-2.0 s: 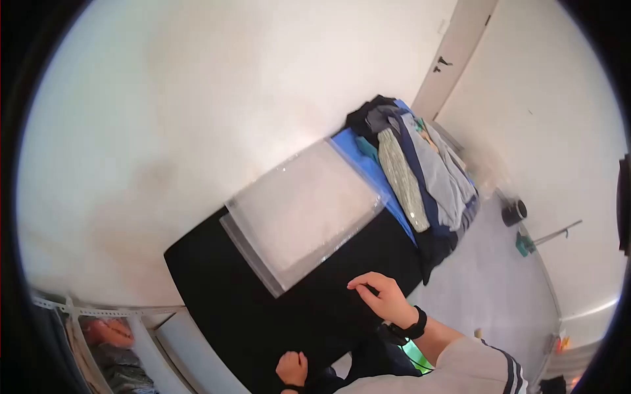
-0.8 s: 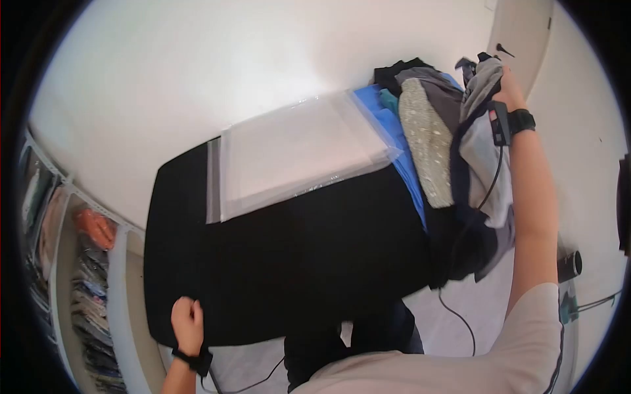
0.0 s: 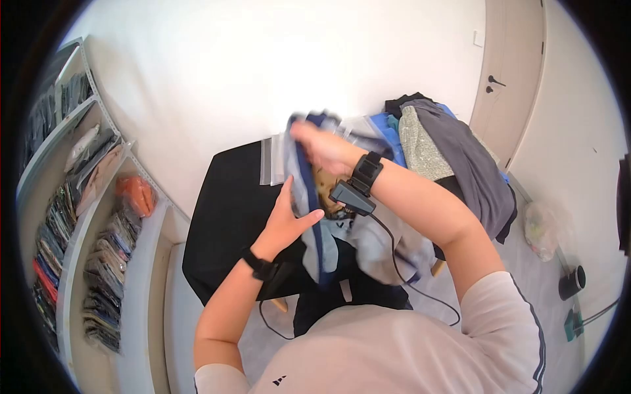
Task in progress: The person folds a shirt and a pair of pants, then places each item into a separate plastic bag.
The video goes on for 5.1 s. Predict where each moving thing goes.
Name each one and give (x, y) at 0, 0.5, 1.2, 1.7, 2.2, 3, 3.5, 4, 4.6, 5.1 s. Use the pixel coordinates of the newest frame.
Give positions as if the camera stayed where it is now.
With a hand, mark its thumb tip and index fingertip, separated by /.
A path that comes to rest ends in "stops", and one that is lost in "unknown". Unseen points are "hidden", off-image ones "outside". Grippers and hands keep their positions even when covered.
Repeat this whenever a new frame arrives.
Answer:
gray sweatshirt with navy trim and bear print: (340, 207) (334, 201) (327, 176) (279, 142) (314, 159) (340, 195) (340, 188) (335, 192) (324, 205) (330, 200)
left hand: (319, 214)/(290, 178) (295, 192)/(276, 184) (243, 161)/(246, 164) (126, 107)/(126, 107) (230, 81)/(230, 79) (272, 155)/(276, 139) (276, 123)/(271, 110) (237, 178)/(234, 177) (223, 192)/(225, 197) (228, 217)/(228, 218)
right hand: (294, 127)/(282, 134) (359, 176)/(369, 180) (403, 112)/(396, 114) (411, 79)/(399, 76) (376, 161)/(370, 156) (413, 192)/(412, 182) (412, 191)/(411, 183) (411, 190)/(410, 182) (412, 196)/(411, 185) (409, 165)/(408, 159)

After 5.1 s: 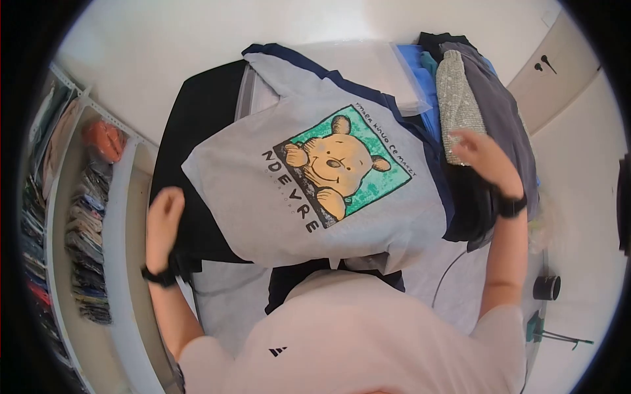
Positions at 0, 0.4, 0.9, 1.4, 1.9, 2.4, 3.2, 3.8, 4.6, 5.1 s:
gray sweatshirt with navy trim and bear print: (325, 169) (318, 170) (317, 176) (298, 189) (257, 190) (280, 183) (309, 189) (288, 185) (300, 165) (305, 163)
left hand: (179, 198)/(181, 197) (266, 269)/(257, 250) (270, 281)/(269, 262) (273, 289)/(271, 270) (216, 266)/(204, 240) (226, 281)/(232, 283) (200, 276)/(208, 266) (176, 260)/(188, 263) (183, 218)/(200, 201) (180, 229)/(186, 213)
right hand: (454, 150)/(453, 137) (364, 89)/(375, 84) (358, 80)/(364, 74) (195, 145)/(203, 140) (189, 97)/(193, 96) (230, 96)/(225, 94) (399, 263)/(397, 259) (443, 198)/(421, 206) (389, 232)/(394, 217) (427, 126)/(418, 126)

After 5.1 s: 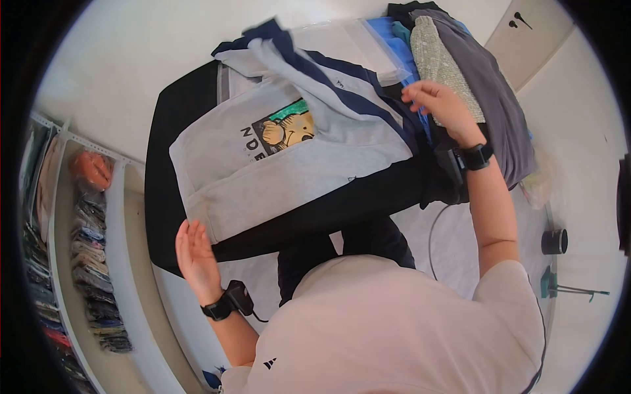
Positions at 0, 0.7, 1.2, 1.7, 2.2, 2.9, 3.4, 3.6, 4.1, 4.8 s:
gray sweatshirt with navy trim and bear print: (296, 146) (300, 146) (300, 141) (309, 133) (314, 125) (312, 127) (311, 127) (308, 127) (302, 128) (290, 143)
left hand: (181, 237)/(184, 220) (206, 227)/(185, 220) (248, 76)/(246, 67) (271, 63)/(265, 66) (276, 35)/(270, 45) (285, 47)/(279, 55) (263, 45)/(256, 49) (269, 50)/(257, 44) (238, 34)/(239, 36) (195, 216)/(196, 211)
right hand: (412, 89)/(402, 92) (416, 118)/(419, 110) (434, 136)/(413, 132) (433, 136)/(414, 131) (433, 134)/(414, 130) (432, 134)/(414, 128) (430, 135)/(417, 131) (421, 138)/(418, 131) (404, 138)/(412, 133) (406, 137)/(411, 131)

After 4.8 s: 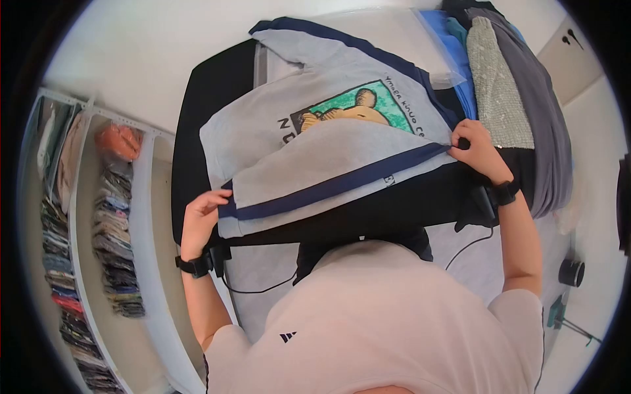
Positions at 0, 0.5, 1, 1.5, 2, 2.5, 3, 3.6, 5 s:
gray sweatshirt with navy trim and bear print: (330, 143) (309, 147) (315, 145) (329, 150) (321, 148) (314, 149) (316, 141) (319, 144) (342, 169)
left hand: (222, 208)/(224, 203) (220, 228)/(224, 214) (231, 232)/(245, 208) (225, 253)/(231, 215) (260, 219)/(245, 188) (193, 197)/(185, 165) (201, 125)/(202, 113) (209, 121)/(206, 120) (318, 146)/(350, 135)
right hand: (453, 151)/(460, 146) (451, 153)/(458, 145) (452, 154)/(457, 147) (469, 167)/(471, 155) (344, 194)/(346, 154) (424, 138)/(421, 109) (348, 50)/(370, 43) (339, 29)/(340, 30) (388, 194)/(391, 182)

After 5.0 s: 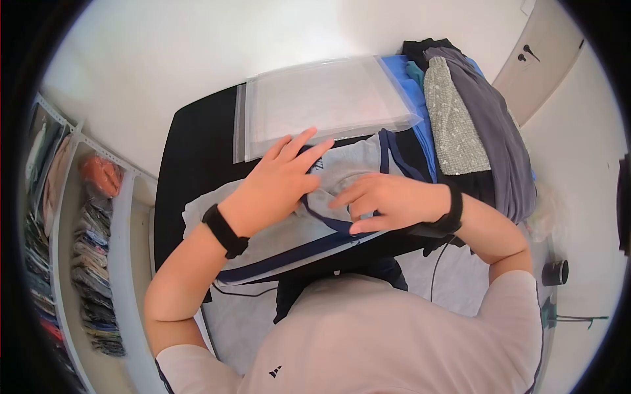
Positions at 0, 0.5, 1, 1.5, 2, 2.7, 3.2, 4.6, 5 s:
gray sweatshirt with navy trim and bear print: (315, 209) (315, 201) (309, 212) (297, 210) (297, 211) (294, 212) (298, 210) (291, 212) (290, 215)
left hand: (295, 189)/(322, 178) (319, 263)/(313, 253) (312, 324)/(347, 295) (196, 211)/(198, 197) (186, 205)/(186, 204) (185, 218)/(182, 213) (218, 233)/(208, 215) (242, 225)/(233, 192) (234, 243)/(223, 213)
right hand: (356, 225)/(358, 215) (389, 145)/(375, 139) (394, 144)/(382, 143) (392, 147)/(383, 145) (391, 149)/(384, 147) (389, 148)/(383, 146) (391, 149)/(383, 147) (317, 179)/(309, 155) (328, 209)/(331, 166)

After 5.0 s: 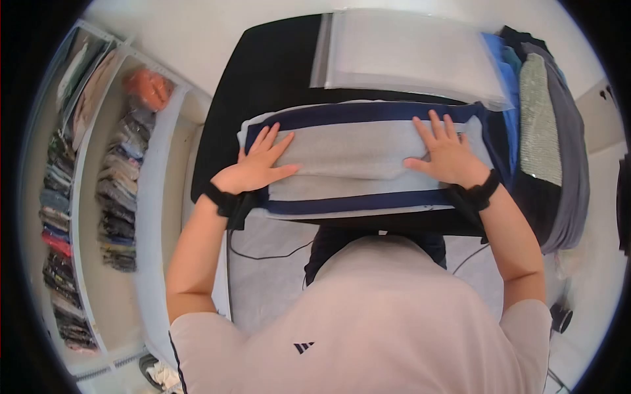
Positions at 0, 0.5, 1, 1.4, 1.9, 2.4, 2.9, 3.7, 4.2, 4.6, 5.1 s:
gray sweatshirt with navy trim and bear print: (363, 158) (384, 158) (375, 158) (373, 160) (378, 156) (424, 156) (421, 161) (429, 158) (456, 156) (462, 153) (458, 159)
left hand: (294, 173)/(288, 137) (296, 178)/(291, 136) (252, 145)/(235, 156) (258, 146)/(254, 156) (255, 136)/(262, 130) (385, 128)/(361, 115) (336, 177)/(330, 143) (375, 146)/(375, 131) (466, 166)/(464, 134) unknown
right hand: (409, 163)/(422, 119) (453, 126)/(465, 104) (347, 202)/(351, 157) (341, 217)/(343, 175) unknown

